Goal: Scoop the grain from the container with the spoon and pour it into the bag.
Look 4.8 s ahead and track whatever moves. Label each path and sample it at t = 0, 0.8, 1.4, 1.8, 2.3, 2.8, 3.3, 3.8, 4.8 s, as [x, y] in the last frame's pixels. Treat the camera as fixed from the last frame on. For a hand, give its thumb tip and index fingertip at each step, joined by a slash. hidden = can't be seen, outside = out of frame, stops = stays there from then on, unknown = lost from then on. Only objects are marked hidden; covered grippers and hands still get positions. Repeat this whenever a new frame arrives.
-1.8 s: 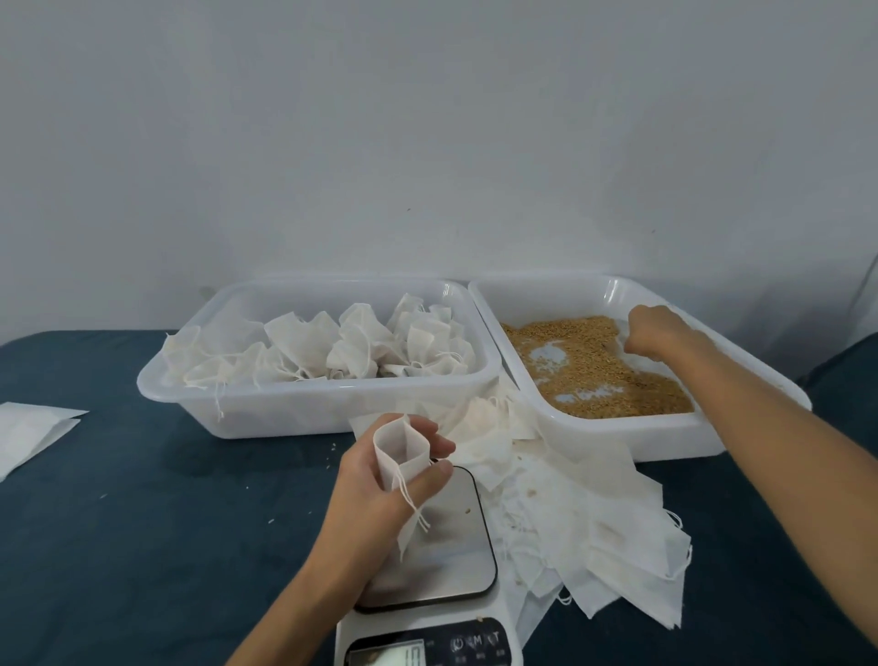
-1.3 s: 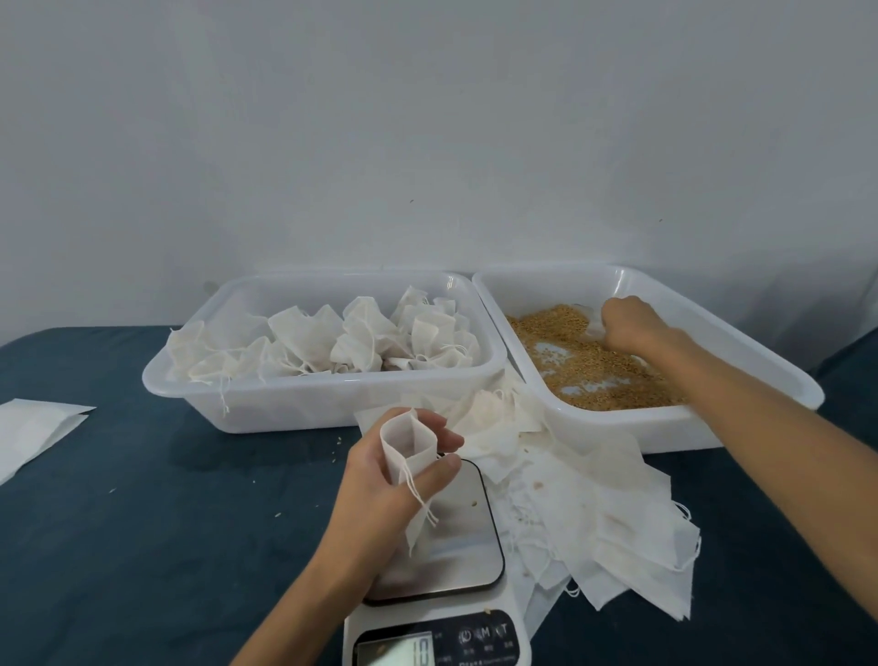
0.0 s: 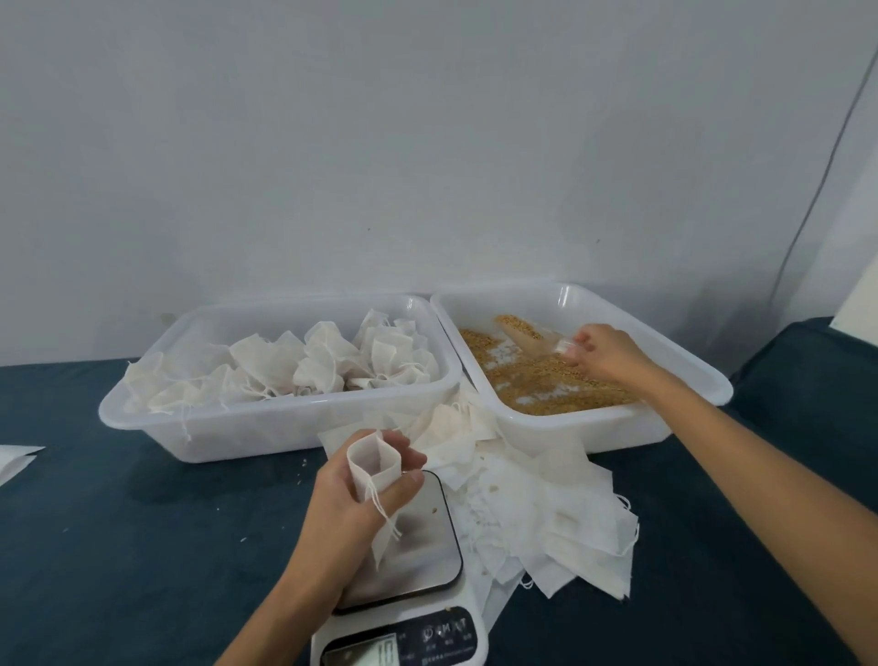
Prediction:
clear plastic scoop: [528, 334] [460, 411] [446, 410] [440, 414] [440, 412] [442, 414] [441, 410] [442, 412] [499, 344]
right hand: [567, 352]/[572, 354] [521, 394]/[496, 380] [514, 371]/[492, 360] [517, 376]/[491, 362] [523, 375]/[492, 361] [520, 376]/[493, 363] [518, 377]/[491, 361] [518, 383]/[492, 373] [559, 361]/[542, 344]

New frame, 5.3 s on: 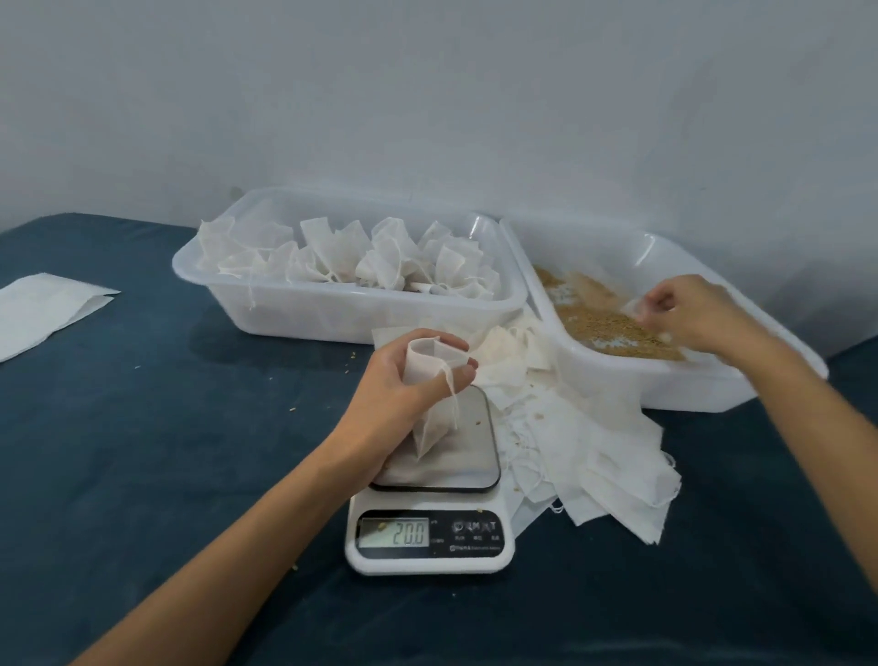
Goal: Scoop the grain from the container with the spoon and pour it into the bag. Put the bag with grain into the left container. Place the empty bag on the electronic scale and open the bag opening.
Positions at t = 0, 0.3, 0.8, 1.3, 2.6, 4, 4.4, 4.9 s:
clear plastic scoop: [597, 295] [597, 321] stops
white drawstring filter bag: [434, 390] [436, 397] [432, 338] [437, 263] [430, 260] stops
white drawstring filter bag: [388, 336] [388, 336] [388, 336] [388, 336] [427, 361] [446, 368] [442, 364] [455, 355]
left hand: [473, 369]/[466, 351] [446, 349]/[473, 371] [441, 293]/[461, 301] [426, 246]/[421, 264] [428, 337]/[419, 344] [459, 349]/[455, 366] [478, 359]/[468, 363] [431, 356]/[444, 344]
right hand: [632, 318]/[640, 312] [623, 348]/[636, 341] [509, 312]/[513, 344] [529, 313]/[524, 347] [460, 367]/[476, 324] [476, 355]/[485, 358] [487, 330]/[467, 351] [504, 329]/[491, 332]

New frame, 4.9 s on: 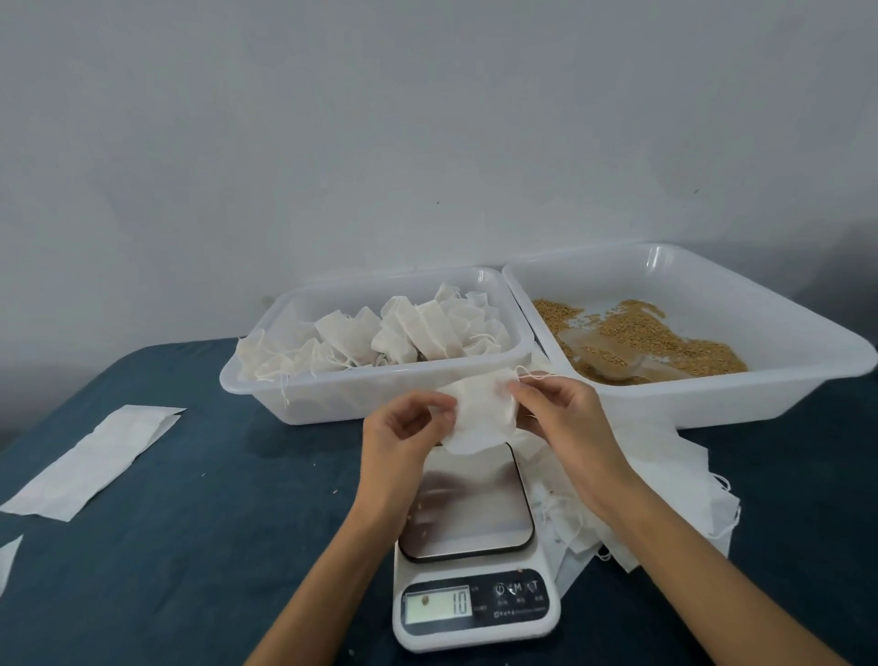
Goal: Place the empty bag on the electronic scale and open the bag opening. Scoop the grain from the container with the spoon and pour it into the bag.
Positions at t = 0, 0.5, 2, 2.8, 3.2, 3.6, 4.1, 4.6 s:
clear plastic scoop: [609, 354] [609, 354] hidden [617, 349] [686, 363] [604, 359] [559, 321] [582, 319]
white drawstring filter bag: [480, 409] [475, 394] [463, 433] [443, 415] [442, 415] [441, 414] [437, 412] [431, 410]
left hand: [448, 420]/[455, 407] [440, 408]/[441, 386] [484, 451]/[492, 405] [485, 429]/[474, 410] [485, 431]/[474, 412] [483, 430]/[472, 409] [481, 429]/[468, 411] [474, 423]/[463, 401]
right hand: [509, 381]/[498, 386] [513, 378]/[513, 393] [472, 340]/[463, 412] [676, 342]/[687, 341] [719, 341]/[713, 329] [628, 358]/[653, 352] [571, 324]/[581, 314] [622, 314]/[630, 316]

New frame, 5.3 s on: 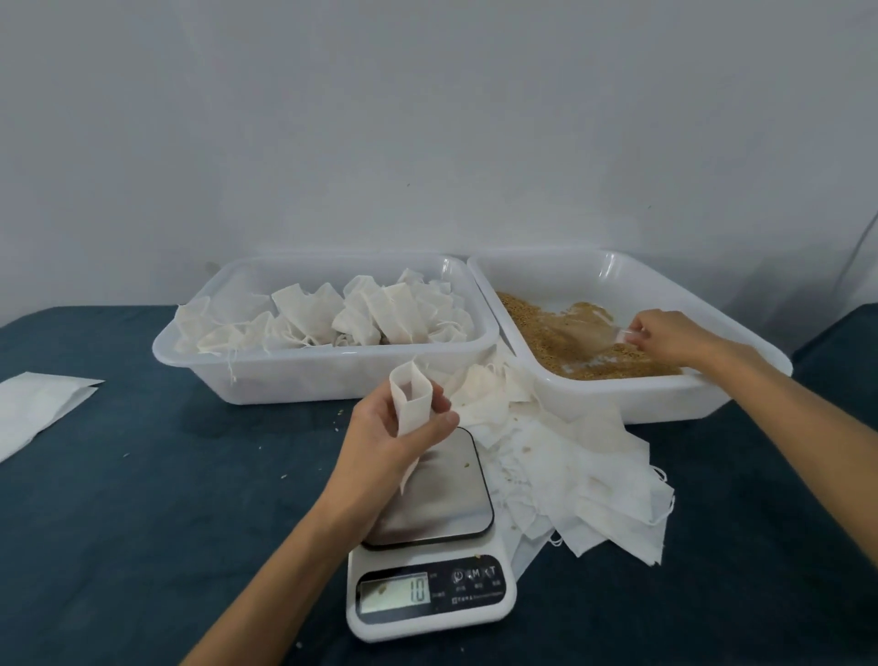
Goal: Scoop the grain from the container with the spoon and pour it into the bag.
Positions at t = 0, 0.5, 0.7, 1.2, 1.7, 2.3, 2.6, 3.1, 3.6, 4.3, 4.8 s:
clear plastic scoop: [587, 334] [589, 325] [588, 340] [542, 314] [503, 364] [499, 375] [493, 379] stops
white drawstring filter bag: [410, 404] [418, 408] [417, 407] [423, 410] [434, 432] [429, 428] stops
left hand: [455, 418]/[442, 409] [461, 425]/[448, 411] [460, 426]/[448, 412] [469, 421]/[456, 413] [475, 445]/[461, 418] [472, 438]/[460, 411] [473, 438]/[463, 404] [471, 440]/[460, 412] [470, 439]/[459, 407] [471, 440]/[458, 406] [471, 443]/[458, 399]
right hand: [627, 336]/[641, 345] [623, 335]/[638, 353] [617, 348]/[643, 357] [595, 326]/[579, 317] [572, 352]/[546, 340] [571, 346]/[545, 332] [569, 351]/[539, 334] [569, 352]/[540, 334] [573, 352]/[535, 334] [569, 348]/[537, 328] [569, 345]/[534, 328]

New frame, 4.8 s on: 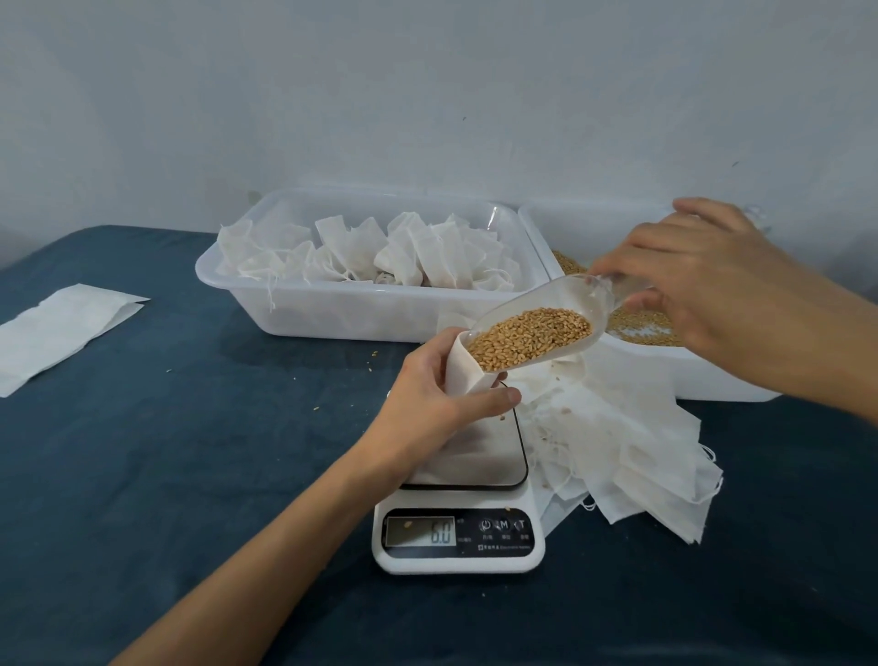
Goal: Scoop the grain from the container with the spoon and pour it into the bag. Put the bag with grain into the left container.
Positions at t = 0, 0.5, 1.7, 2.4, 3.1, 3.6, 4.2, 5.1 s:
clear plastic scoop: [539, 328] [539, 329] [537, 329] [538, 329] [534, 327] [536, 330] [545, 319] [635, 305]
right hand: [636, 302]/[599, 279] [634, 305]/[598, 280] [633, 305]/[598, 279] [638, 304]/[599, 280] [635, 306]/[598, 279] [628, 311]/[592, 290] [626, 323]/[601, 312] [668, 301]/[683, 306]

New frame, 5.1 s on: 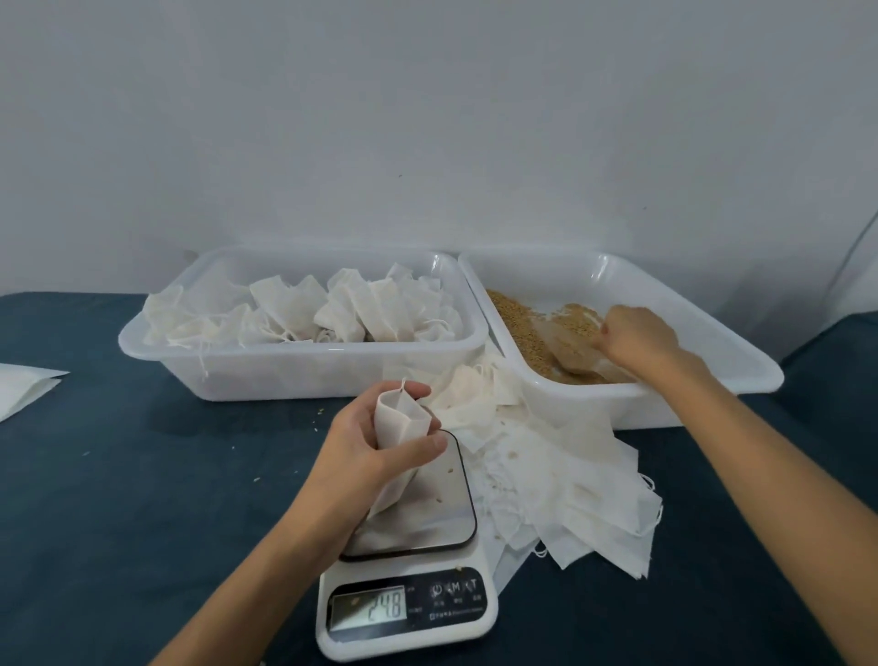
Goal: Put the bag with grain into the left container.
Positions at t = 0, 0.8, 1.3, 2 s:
white drawstring filter bag: [398, 442] [381, 430] [326, 248] [312, 312]
left hand: [444, 441]/[430, 395] [386, 395]/[382, 421] [322, 219]/[321, 245] [310, 298]/[308, 297]
right hand: [598, 337]/[612, 341] [433, 418]/[435, 433] [440, 415]/[443, 430] [445, 412]/[448, 427]

